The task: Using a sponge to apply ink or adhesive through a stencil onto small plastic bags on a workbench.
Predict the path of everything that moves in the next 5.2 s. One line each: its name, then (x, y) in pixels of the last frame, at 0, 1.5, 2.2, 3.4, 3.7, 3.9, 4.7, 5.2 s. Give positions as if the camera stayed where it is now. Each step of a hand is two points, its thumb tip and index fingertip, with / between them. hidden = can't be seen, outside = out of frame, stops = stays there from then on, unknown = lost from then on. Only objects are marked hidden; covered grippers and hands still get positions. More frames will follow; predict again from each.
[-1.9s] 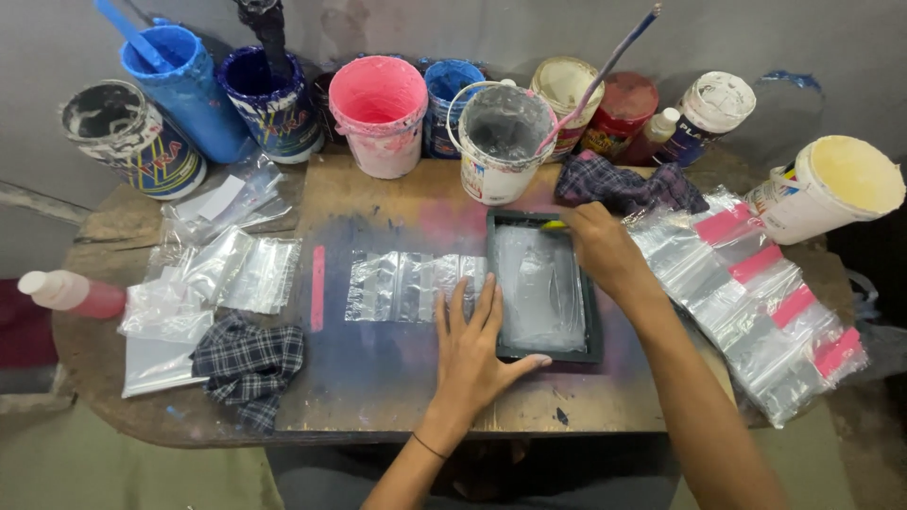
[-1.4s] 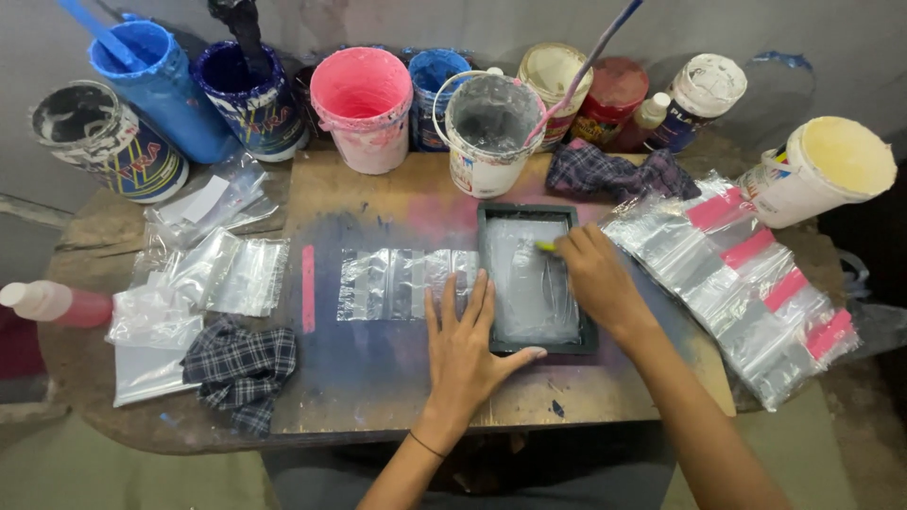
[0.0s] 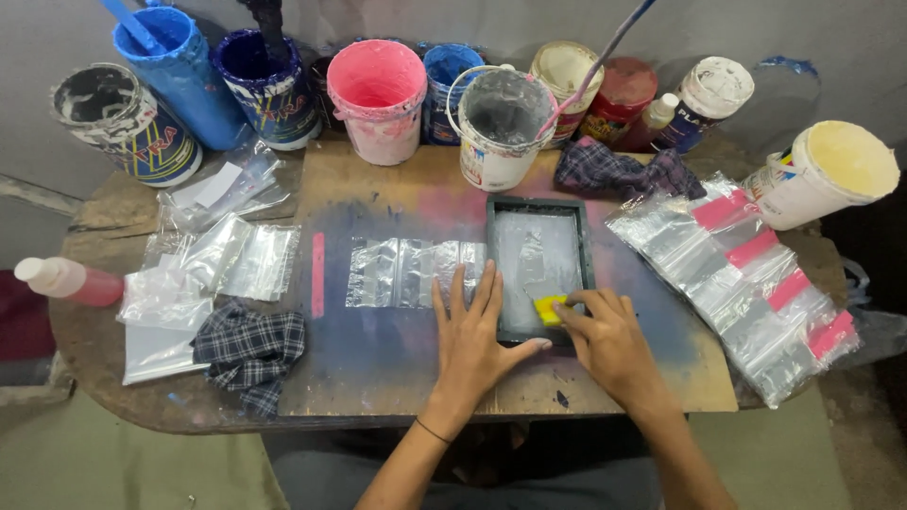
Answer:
small yellow sponge: (550, 309) (541, 316) (540, 287) (515, 297) (543, 302) (546, 238) (548, 306) (534, 218)
right hand: (568, 323)/(556, 317) (571, 321)/(552, 324) (554, 300)/(543, 297) (539, 300)/(521, 304) (568, 303)/(547, 302) (567, 241)/(553, 236) (576, 313)/(558, 306) (546, 217)/(539, 217)

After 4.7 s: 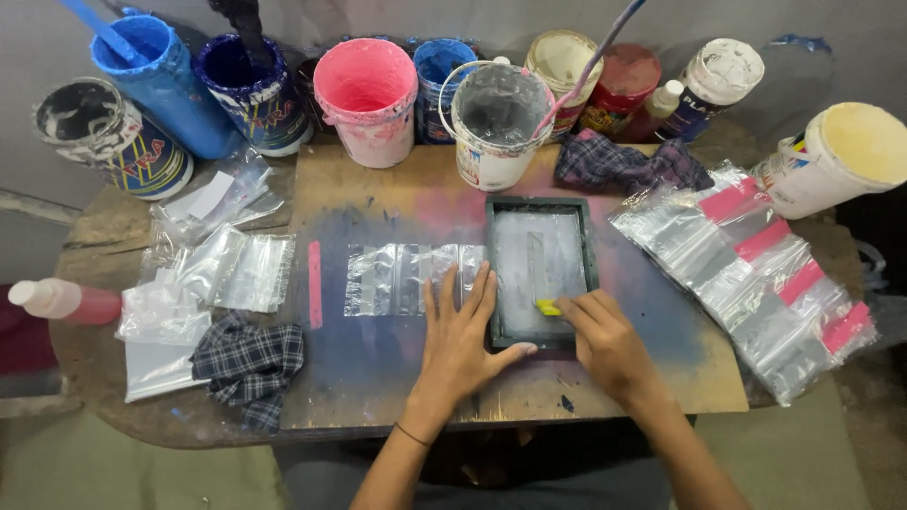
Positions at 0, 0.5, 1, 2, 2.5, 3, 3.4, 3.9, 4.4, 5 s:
small yellow sponge: (548, 307) (531, 216) (537, 305) (542, 317) (547, 210) (549, 318) (531, 229) (528, 287) (546, 258) (543, 319)
right hand: (576, 314)/(558, 307) (543, 215)/(536, 216) (554, 308)/(545, 309) (564, 325)/(550, 323) (562, 208)/(556, 210) (572, 322)/(560, 324) (548, 229)/(540, 226) (548, 288)/(537, 293) (562, 259)/(554, 258) (563, 328)/(551, 327)

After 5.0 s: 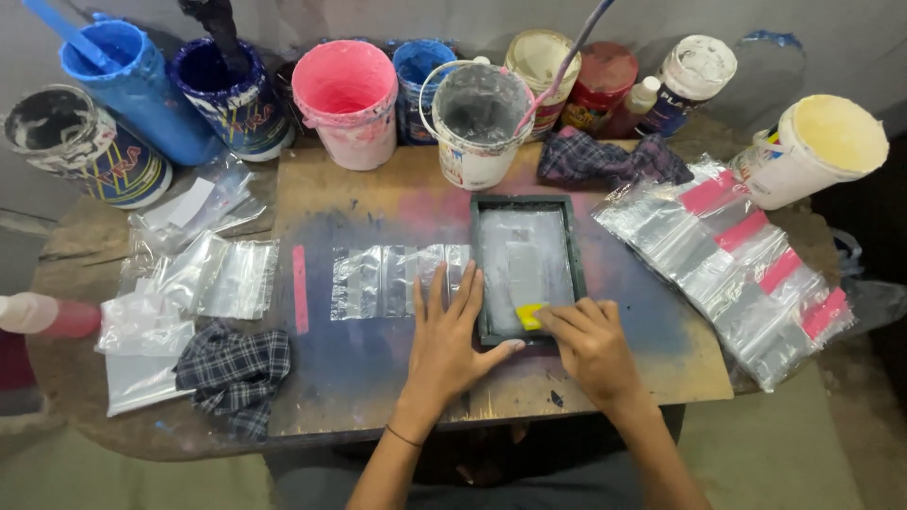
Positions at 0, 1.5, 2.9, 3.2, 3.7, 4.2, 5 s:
small yellow sponge: (530, 316) (526, 212) (528, 316) (533, 226) (540, 270) (533, 254) (524, 318)
right hand: (550, 324)/(538, 324) (545, 211)/(531, 210) (550, 321)/(536, 321) (549, 228)/(544, 224) (566, 276)/(549, 274) (552, 255)/(542, 252) (548, 319)/(534, 319)

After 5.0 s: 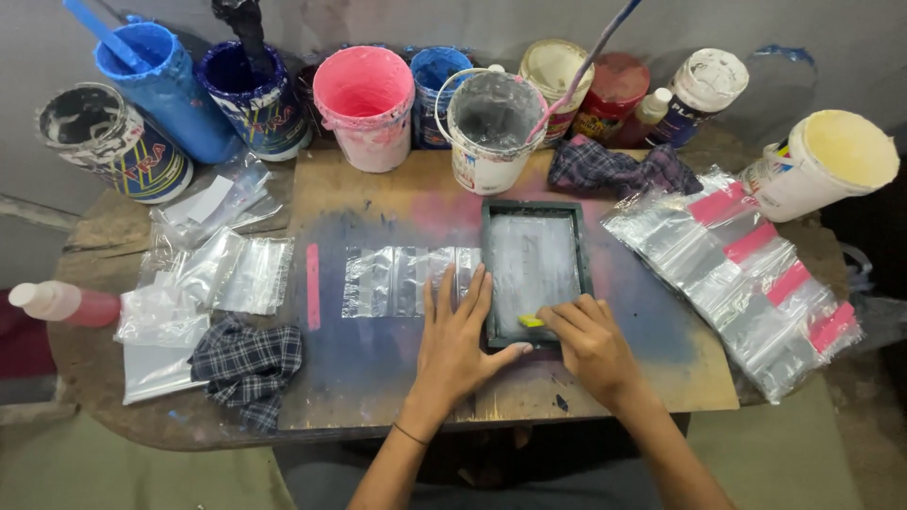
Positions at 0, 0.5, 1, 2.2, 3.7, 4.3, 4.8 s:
small yellow sponge: (531, 322) (528, 255) (542, 290) (539, 240) (539, 221) (548, 296) (539, 282)
right hand: (555, 324)/(542, 324) (545, 257)/(536, 256) (559, 293)/(548, 292) (555, 245)/(548, 241) (560, 223)/(545, 225) (567, 300)/(551, 292) (548, 300)/(539, 296)

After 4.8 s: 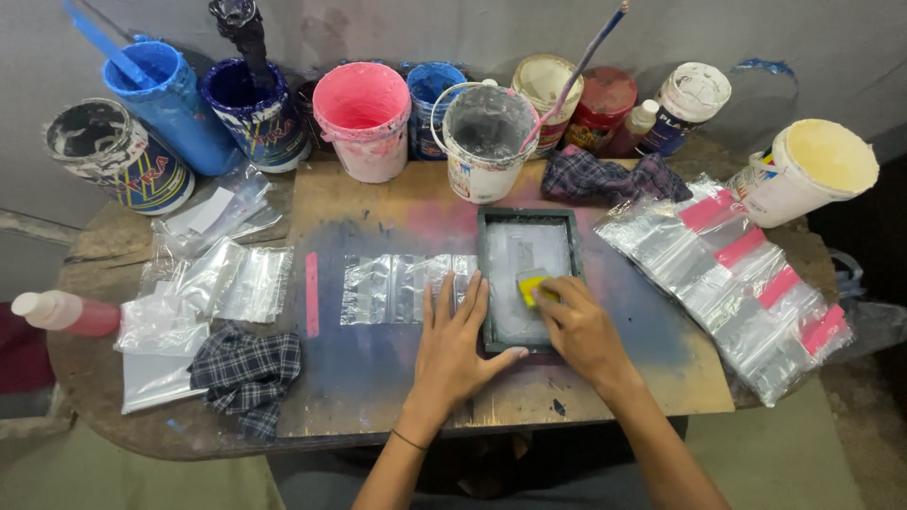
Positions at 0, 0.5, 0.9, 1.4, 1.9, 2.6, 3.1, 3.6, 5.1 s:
small yellow sponge: (533, 289) (526, 255) (527, 245) (519, 223) (515, 245) (520, 250) (511, 292) (526, 252) (541, 325)
right hand: (541, 307)/(533, 302) (544, 263)/(534, 264) (546, 251)/(531, 245) (539, 222)/(524, 222) (540, 250)/(520, 247) (537, 249)/(524, 246) (537, 293)/(511, 295) (542, 256)/(529, 246) (564, 335)/(546, 317)

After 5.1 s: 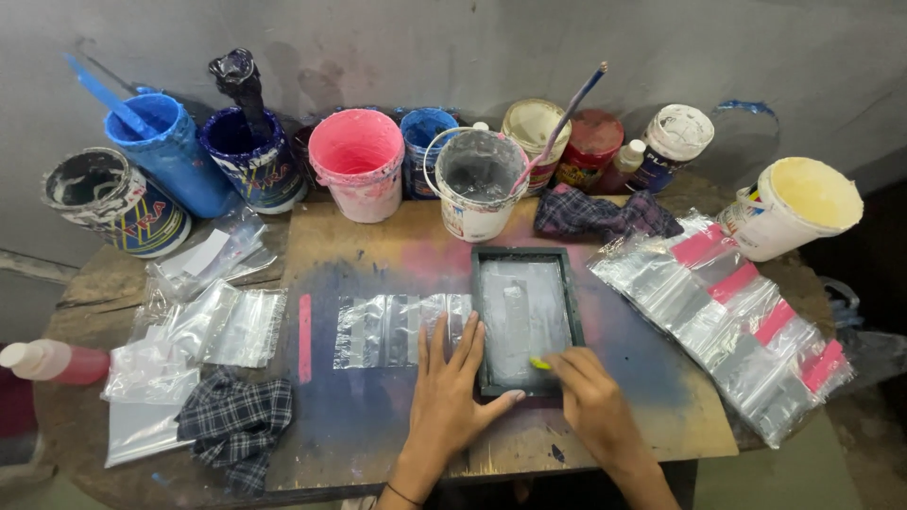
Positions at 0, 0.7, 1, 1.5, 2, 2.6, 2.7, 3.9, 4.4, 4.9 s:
small yellow sponge: (540, 364) (514, 300) (527, 361) (525, 287) (537, 335) (533, 362) (533, 358) (524, 275) (532, 358) (534, 259)
right hand: (564, 375)/(545, 356) (542, 310)/(513, 298) (546, 367)/(531, 355) (549, 296)/(527, 285) (563, 340)/(540, 334) (562, 376)/(535, 358) (571, 366)/(542, 350) (540, 280)/(525, 268) (555, 379)/(533, 359) (555, 262)/(536, 252)

